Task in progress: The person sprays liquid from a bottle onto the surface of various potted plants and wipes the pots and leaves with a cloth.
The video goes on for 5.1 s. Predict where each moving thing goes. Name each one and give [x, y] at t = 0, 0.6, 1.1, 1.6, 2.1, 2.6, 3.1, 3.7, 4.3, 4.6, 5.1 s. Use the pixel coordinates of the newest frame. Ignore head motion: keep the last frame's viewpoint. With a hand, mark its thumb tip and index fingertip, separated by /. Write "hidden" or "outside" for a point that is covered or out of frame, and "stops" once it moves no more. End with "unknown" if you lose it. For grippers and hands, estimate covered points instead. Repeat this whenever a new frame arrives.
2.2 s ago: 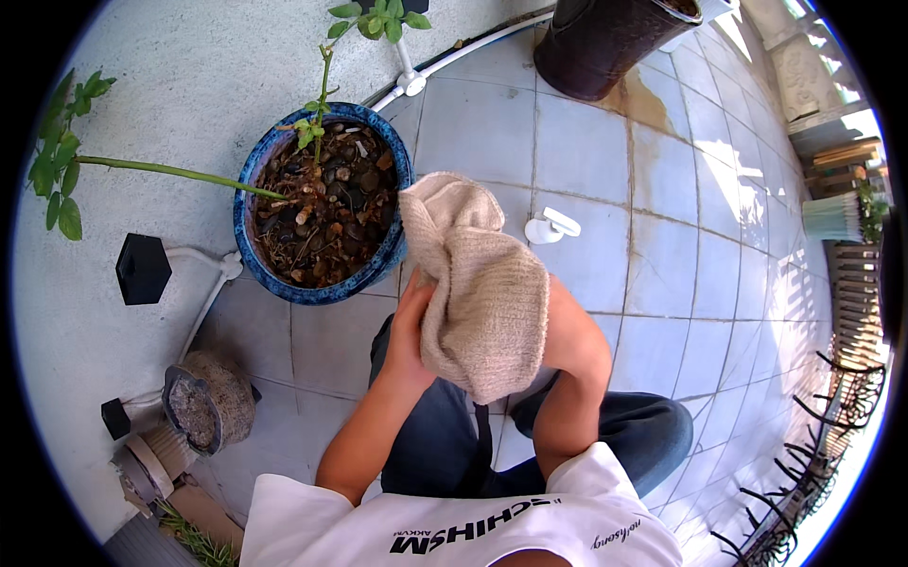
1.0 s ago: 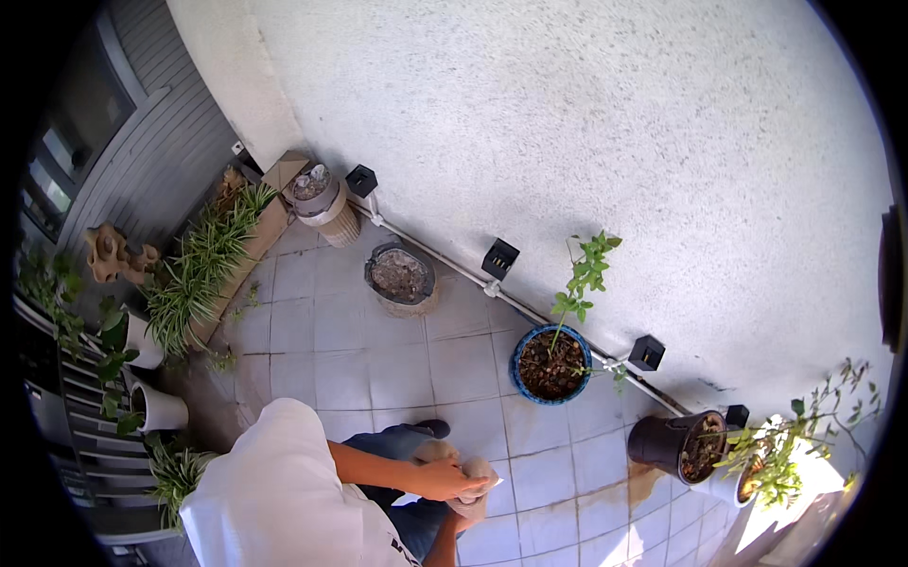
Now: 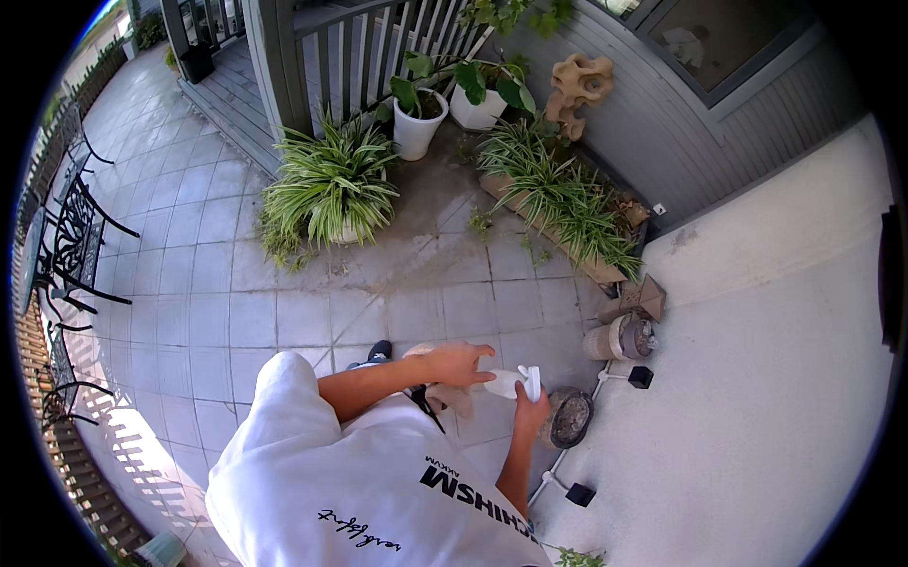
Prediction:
beige cloth: [445, 397] [407, 301] [469, 236] [477, 196] [458, 207] [416, 234] [434, 237] stops
white spray bottle: [512, 383] [451, 237] [499, 183] [486, 150] [452, 172] [414, 204] [406, 229] [378, 238] [414, 218] [419, 211] [414, 197]
left hand: [492, 380]/[489, 355] [441, 283]/[430, 249] [497, 221]/[476, 209] [494, 176]/[475, 174] [467, 190]/[446, 188] [445, 226]/[442, 225] [462, 228]/[464, 227] [464, 229]/[463, 228] [462, 230]/[462, 229] [461, 230]/[462, 230] [457, 234]/[455, 234]
right hand: [518, 385]/[528, 383] [452, 215]/[468, 189] [492, 164]/[490, 156] [474, 134]/[470, 128] [441, 161]/[439, 159] [406, 203]/[407, 202] [397, 232]/[399, 230] [368, 239]/[369, 237] [404, 219]/[404, 218] [409, 210]/[410, 209] [405, 191]/[405, 192]

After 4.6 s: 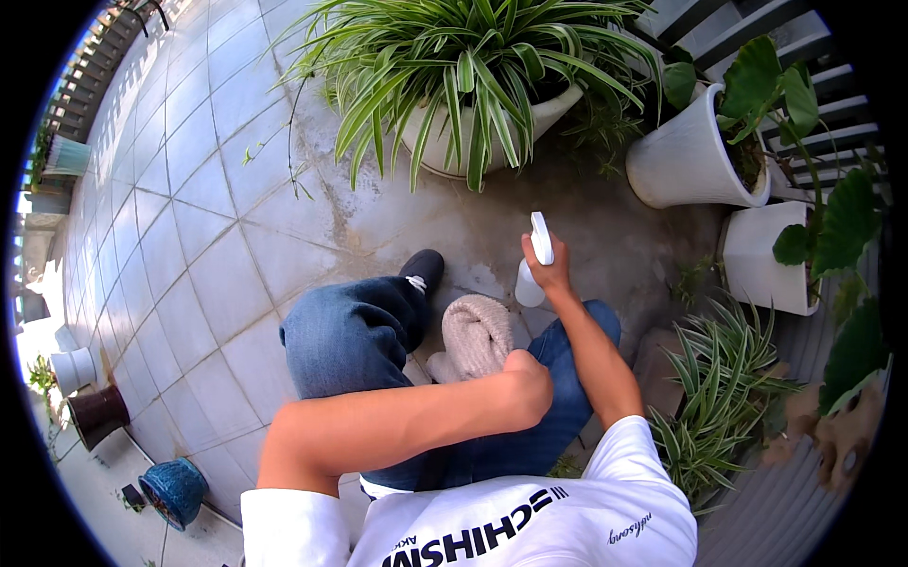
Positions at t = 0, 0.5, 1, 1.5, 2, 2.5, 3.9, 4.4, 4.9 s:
beige cloth: [474, 340] [461, 331] [458, 338] [458, 341] [466, 335] [463, 335] [475, 166] [609, 256] [544, 233]
white spray bottle: [535, 264] [550, 234] [513, 262] [467, 261] [564, 223] [542, 262] [592, 302] stops
left hand: [511, 404]/[516, 400] [500, 392]/[502, 382] [499, 393]/[503, 382] [491, 399]/[499, 384] [502, 393]/[507, 381] [497, 397]/[517, 372] [426, 125]/[467, 104] [632, 273]/[629, 220] [558, 112]/[553, 99]
right hand: [526, 236]/[530, 239] [558, 202]/[559, 204] [509, 233]/[513, 232] [462, 247]/[472, 249] [577, 193]/[578, 195] [535, 238]/[537, 237] [588, 302]/[591, 294] [624, 285]/[619, 244] [517, 214]/[532, 179]

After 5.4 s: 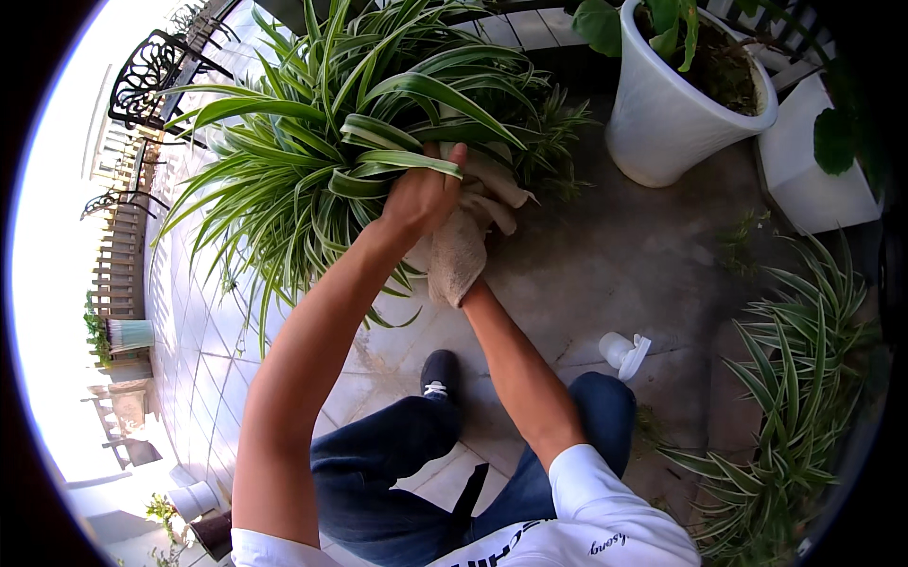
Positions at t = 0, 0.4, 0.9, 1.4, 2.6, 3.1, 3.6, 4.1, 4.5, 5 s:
beige cloth: [465, 230] [461, 151] [462, 141] [436, 255] [492, 212] [509, 178] [508, 203] [451, 260] [415, 281] [379, 302]
left hand: [455, 159]/[434, 150] [459, 177]/[431, 169] [459, 173]/[424, 154] [443, 166]/[431, 157] [454, 184]/[445, 151] [351, 345]/[366, 324] [334, 294]/[357, 278] [375, 346]/[392, 323] [379, 292]/[386, 281] [355, 259]/[356, 246]
right hand: [426, 224]/[426, 200] [439, 149]/[436, 132] [442, 139]/[453, 123] [375, 242]/[391, 219] [446, 190]/[443, 169] [489, 138]/[491, 141] [470, 170]/[481, 166] [416, 218]/[430, 204] [362, 271]/[370, 249] [353, 267]/[360, 261]

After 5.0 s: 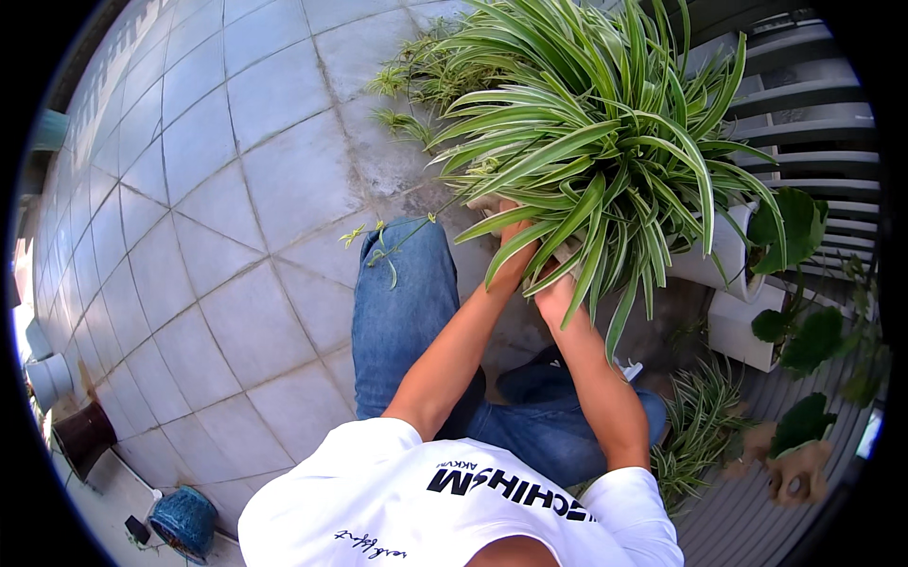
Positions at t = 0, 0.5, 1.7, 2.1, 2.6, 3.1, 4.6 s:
beige cloth: [546, 269] hidden [567, 268] [523, 240] [512, 211] [639, 296] [677, 367]
left hand: [531, 213]/[525, 195] [518, 180]/[510, 171] [608, 266]/[606, 241] [565, 246]/[576, 221] [558, 154]/[566, 147] [635, 283]/[653, 291] [708, 360]/[709, 355]
right hand: [561, 233]/[550, 225] [538, 341]/[534, 324] [534, 370]/[534, 359] [543, 353]/[542, 344] [563, 337]/[562, 332] [664, 330]/[654, 332] [716, 416]/[714, 408]

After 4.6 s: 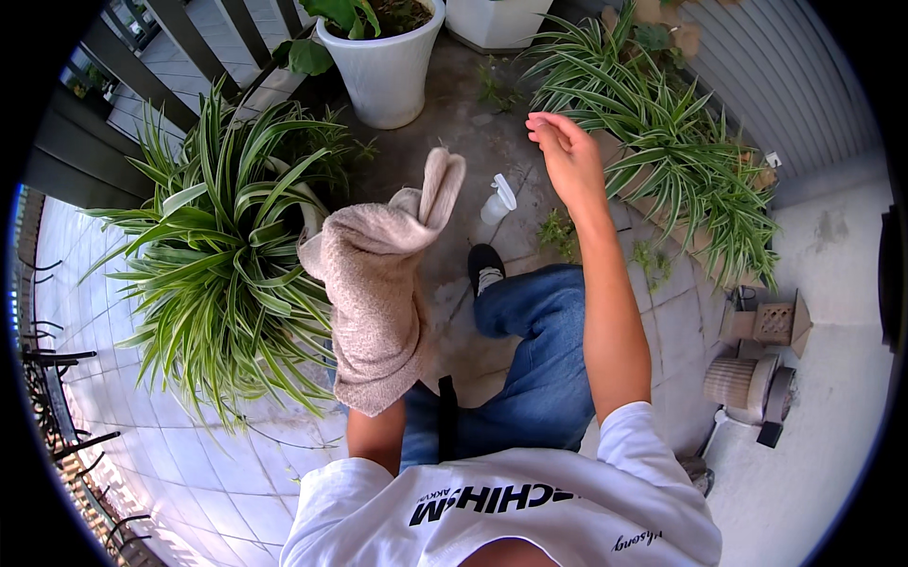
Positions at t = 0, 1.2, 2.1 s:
beige cloth: [376, 283] [434, 358] [431, 237]
white spray bottle: [498, 203] [539, 105] [472, 140]
left hand: [377, 225]/[389, 200] [433, 302]/[442, 312] [476, 188]/[454, 174]
right hand: [537, 123]/[529, 119] [559, 94]/[567, 84] [460, 90]/[454, 78]

